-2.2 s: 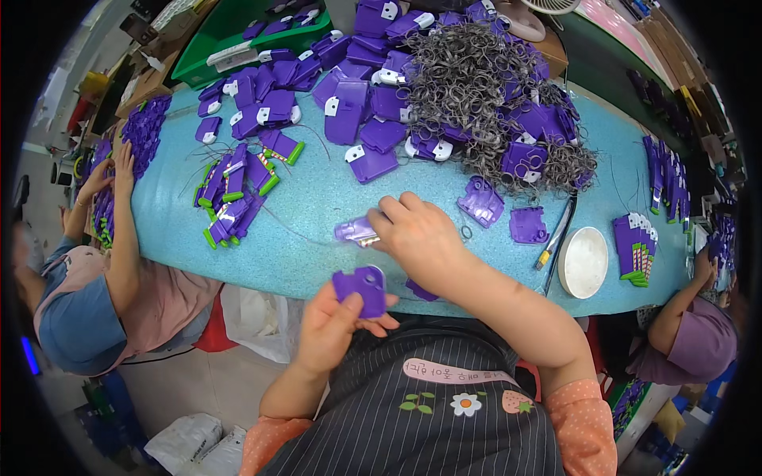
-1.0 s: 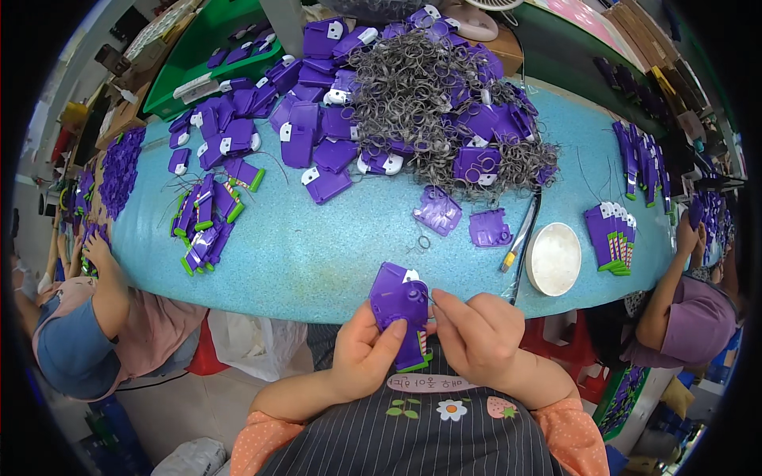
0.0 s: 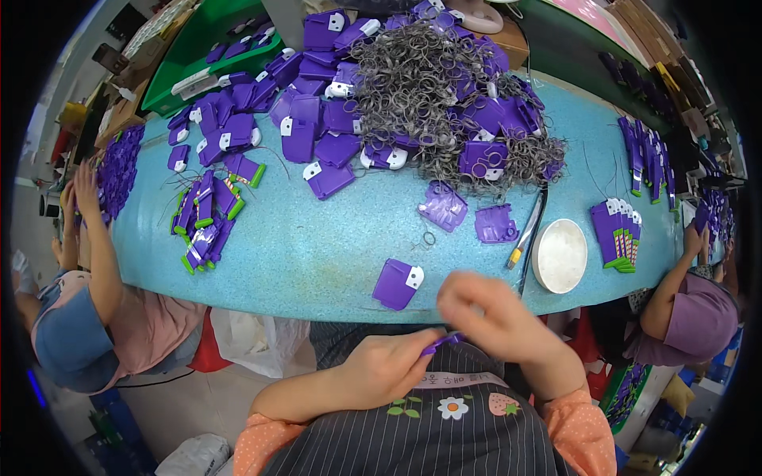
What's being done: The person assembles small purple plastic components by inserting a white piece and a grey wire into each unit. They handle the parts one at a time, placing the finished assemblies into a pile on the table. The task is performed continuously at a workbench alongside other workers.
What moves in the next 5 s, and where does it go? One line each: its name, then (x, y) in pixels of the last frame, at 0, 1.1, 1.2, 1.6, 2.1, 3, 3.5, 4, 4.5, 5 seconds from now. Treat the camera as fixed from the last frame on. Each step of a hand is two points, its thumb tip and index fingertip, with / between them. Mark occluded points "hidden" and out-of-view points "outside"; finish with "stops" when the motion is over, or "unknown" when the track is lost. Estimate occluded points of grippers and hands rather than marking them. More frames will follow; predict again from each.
purple plastic housing half: (443, 343) (364, 295) (368, 297) (401, 306) (427, 315) (445, 368) (414, 333) (430, 349) (431, 345) (408, 301)
purple green-tipped wing with wire: hidden (390, 338) (394, 340) (419, 352) (427, 358) (427, 392) (411, 382) (425, 391) (429, 372) (442, 328)
purple cover with white corner: (396, 283) (396, 283) (396, 283) (396, 283) (396, 283) (396, 283) (449, 333) (436, 343) (433, 339) (411, 298)
grey wire spring: (429, 238) hidden hidden (560, 274) (573, 276) (462, 367) (427, 318) hidden hidden hidden
left hand: (427, 355)/(439, 328) (369, 314)/(373, 283) (371, 314)/(377, 284) (403, 325)/(408, 295) (422, 334)/(433, 306) (427, 378)/(444, 359) (418, 362)/(426, 323) (435, 365)/(442, 335) (425, 356)/(428, 339) (409, 308)/(415, 286)
right hand: (443, 306)/(447, 291) (450, 238)/(440, 232) (447, 242)/(437, 237) (568, 286)/(571, 271) (581, 286)/(582, 286) (469, 351)/(469, 346) (462, 332)/(457, 311) (448, 340)/(442, 315) (446, 344)/(456, 338) (461, 346)/(466, 333)

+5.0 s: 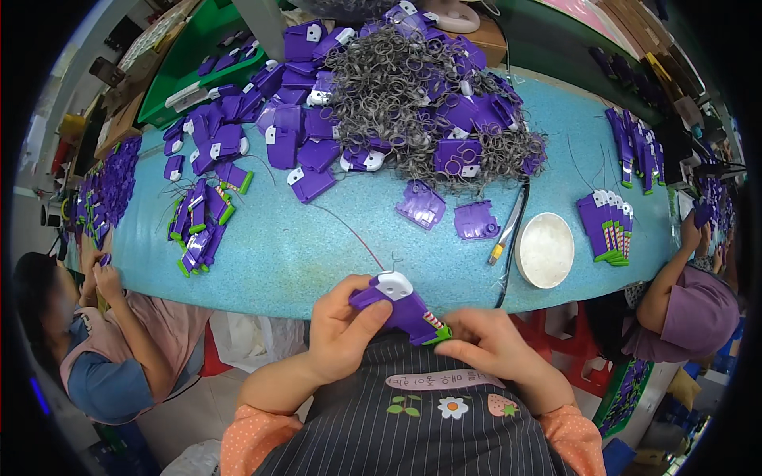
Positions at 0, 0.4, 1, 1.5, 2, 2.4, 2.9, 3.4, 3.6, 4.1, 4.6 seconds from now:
purple plastic housing half: (383, 297) (403, 314) (610, 216) (577, 209) stops
purple green-tipped wing with wire: (421, 325) (430, 340) (592, 253) (589, 243) stops
purple cover with white corner: (386, 294) (404, 310) (612, 214) (577, 207) stops
purple plastic housing half: (312, 184) (312, 184) (315, 183) (426, 345) (395, 313) (186, 208) (295, 236) (360, 312) (397, 281) (422, 337) (393, 297)
purple cover with white corner: (310, 181) (310, 181) (314, 181) (427, 342) (400, 316) (427, 271) (435, 264) stops
bunch of purple green-tipped wings: (200, 224) (200, 224) (200, 224) (200, 224) (200, 224) (211, 224) (336, 236) stops
purple green-tipped wing with wire: hidden hidden hidden hidden hidden hidden (343, 276) (481, 279) (464, 286) (399, 376) (395, 341)
left hand: (386, 305)/(392, 284) (394, 313)/(399, 298) (321, 211)/(304, 179) (392, 330)/(410, 319) (392, 336)/(400, 293) (181, 212)/(183, 209) (285, 249)/(298, 223) (342, 320)/(356, 302) (398, 299)/(408, 269) (417, 340)/(429, 327) (392, 309)/(406, 286)
right hand: (442, 343)/(449, 330) (426, 335)/(428, 334) (607, 237)/(617, 215) (502, 307)/(526, 240) (400, 337)/(412, 278) (427, 304)/(439, 256) (359, 320)/(356, 263) (459, 295)/(467, 274) (455, 294)/(448, 278) (464, 267)/(437, 267) (441, 312)/(443, 297)

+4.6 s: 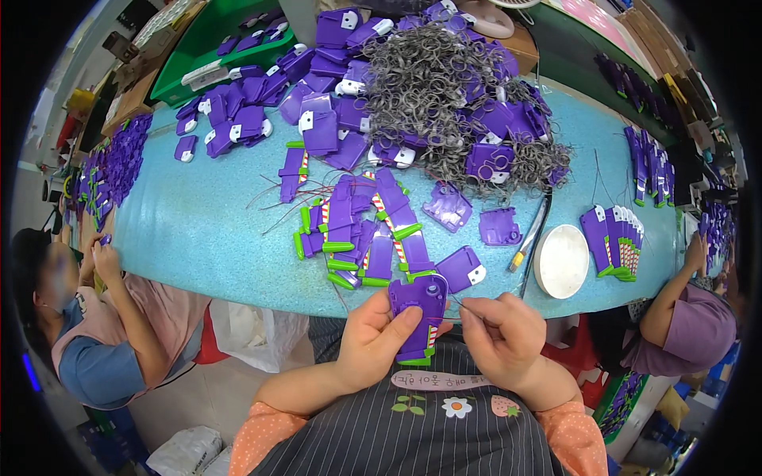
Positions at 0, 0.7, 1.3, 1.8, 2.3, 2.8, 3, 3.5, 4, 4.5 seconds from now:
purple plastic housing half: (418, 299) (430, 312) (437, 318) (437, 324) (413, 304) (424, 297) (415, 299) (383, 296) (412, 242) (430, 314)
purple green-tipped wing with wire: (416, 343) (428, 352) (435, 353) (418, 345) (421, 337) (433, 342) (429, 334) (400, 337) (429, 301) (429, 354)
grey wire spring: hidden hidden hidden hidden hidden hidden hidden (507, 167) (554, 222) (583, 265)
left hand: (415, 311)/(429, 287) (428, 332)/(445, 307) (436, 334)/(448, 315) (431, 339)/(439, 310) (423, 320)/(422, 292) (426, 318)/(431, 287) (413, 315)/(426, 284) (387, 315)/(395, 284) (413, 263)/(421, 236) (426, 334)/(443, 306)
right hand: (464, 316)/(469, 302) (465, 314)/(471, 309) (473, 315)/(480, 308) (464, 311)/(471, 306) (442, 318)/(444, 278) (434, 316)/(429, 296) (464, 292)/(464, 261) (526, 185)/(534, 180) (527, 264)/(533, 257) (593, 276)/(595, 279)

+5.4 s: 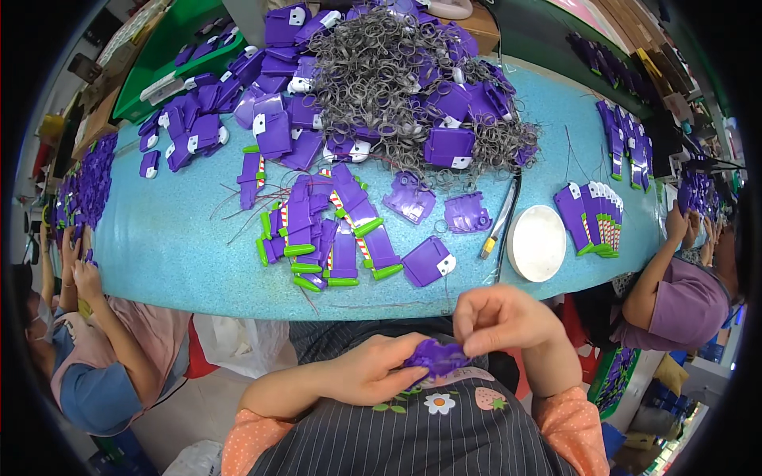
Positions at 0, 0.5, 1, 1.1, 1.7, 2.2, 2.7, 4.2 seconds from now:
purple plastic housing half: (437, 356) (399, 327) (410, 337) (412, 333) (414, 341) (379, 299) (395, 298) (576, 195)
purple cover with white corner: (429, 261) (447, 314) (408, 332) (411, 329) (412, 336) (376, 298) (394, 295) (576, 194)
purple green-tipped wing with wire: (414, 386) (400, 376) (413, 378) (412, 377) (414, 368) (418, 324) (423, 321) (586, 228)
grey wire spring: (455, 355) (409, 311) hidden hidden hidden hidden hidden hidden
left hand: (420, 371)/(436, 353) (400, 357)/(407, 316) (411, 360)/(420, 320) (414, 350)/(422, 320) (410, 355)/(416, 337) (376, 313)/(377, 289) (393, 308)/(398, 289) (395, 333)/(395, 265)
right hand: (466, 349)/(466, 339) (460, 314)/(464, 304) (423, 328)/(415, 304) (426, 327)/(423, 297) (426, 343)/(435, 332) (428, 344)/(431, 333) (427, 330)/(430, 325) (475, 299)/(520, 225)

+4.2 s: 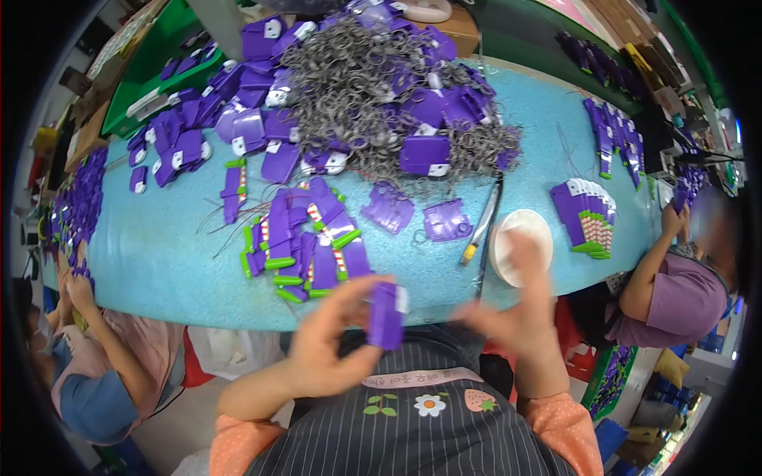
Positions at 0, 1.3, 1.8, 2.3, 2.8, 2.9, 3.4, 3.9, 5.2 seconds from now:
purple plastic housing half: (380, 317) (348, 283) (331, 264) (340, 304) (355, 312) (363, 314) (373, 321) (385, 326) (420, 369)
purple cover with white corner: (391, 313) hidden (413, 285) stops
purple green-tipped wing with wire: hidden (412, 284) (392, 301) (359, 350) (361, 353) (375, 356) (381, 358) (390, 365) hidden
left hand: (378, 343)/(377, 277) (332, 287)/(348, 263) (320, 273)/(338, 245) (337, 320)/(353, 298) (356, 326)/(369, 305) (360, 330)/(373, 304) (372, 340)/(382, 311) (383, 345)/(395, 321) (397, 378)/(411, 355)
right hand: (460, 309)/(504, 235) (432, 301)/(422, 299) (418, 317)/(408, 312) (416, 304)/(401, 289) (405, 310)/(403, 301) (400, 318)/(403, 312) (404, 311)/(410, 307) (414, 315)/(422, 314) (419, 267)/(426, 266)

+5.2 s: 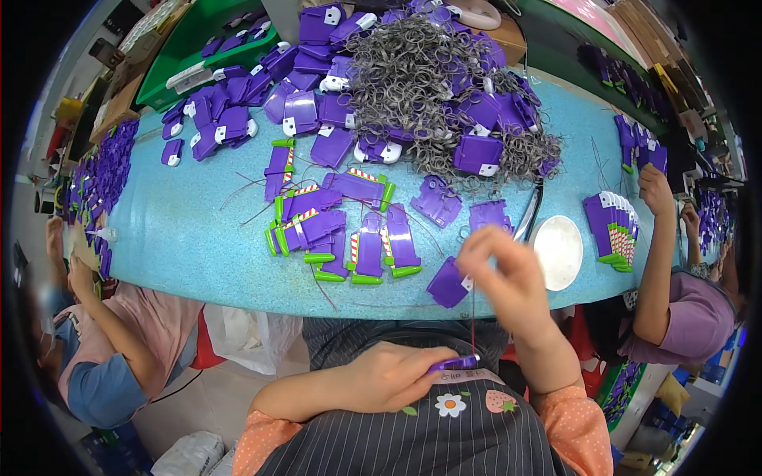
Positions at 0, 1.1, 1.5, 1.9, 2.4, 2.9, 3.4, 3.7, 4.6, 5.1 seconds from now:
purple plastic housing half: (454, 363) (394, 301) (393, 294) (406, 309) (428, 310) (461, 312) (433, 348) (405, 340) (412, 345) (412, 353)
purple cover with white corner: (450, 282) (450, 282) (450, 282) (450, 282) (450, 282) (450, 282) (450, 282) (448, 284) (411, 336) (412, 347)
purple green-tipped wing with wire: hidden (417, 339) (421, 338) (421, 353) (431, 352) (450, 356) (424, 386) (406, 384) stops
grey wire spring: (464, 233) hidden hidden (572, 270) (572, 280) (481, 311) (449, 344) (416, 327) hidden hidden
left hand: (429, 371)/(446, 348) (396, 318)/(403, 287) (397, 313)/(403, 281) (403, 326)/(416, 299) (428, 329)/(436, 297) (454, 333)/(469, 304) (423, 365)/(447, 341) (406, 363)/(414, 331) (408, 359)/(414, 331) (407, 364)/(415, 341)
right hand: (464, 260)/(471, 260) (435, 307)/(450, 261) (461, 238)/(476, 230) (578, 278)/(579, 269) (576, 290)/(578, 286) (492, 318)/(494, 312) (463, 307)/(468, 296) (448, 296)/(468, 274) (422, 341)/(429, 314) (429, 349)/(437, 339)

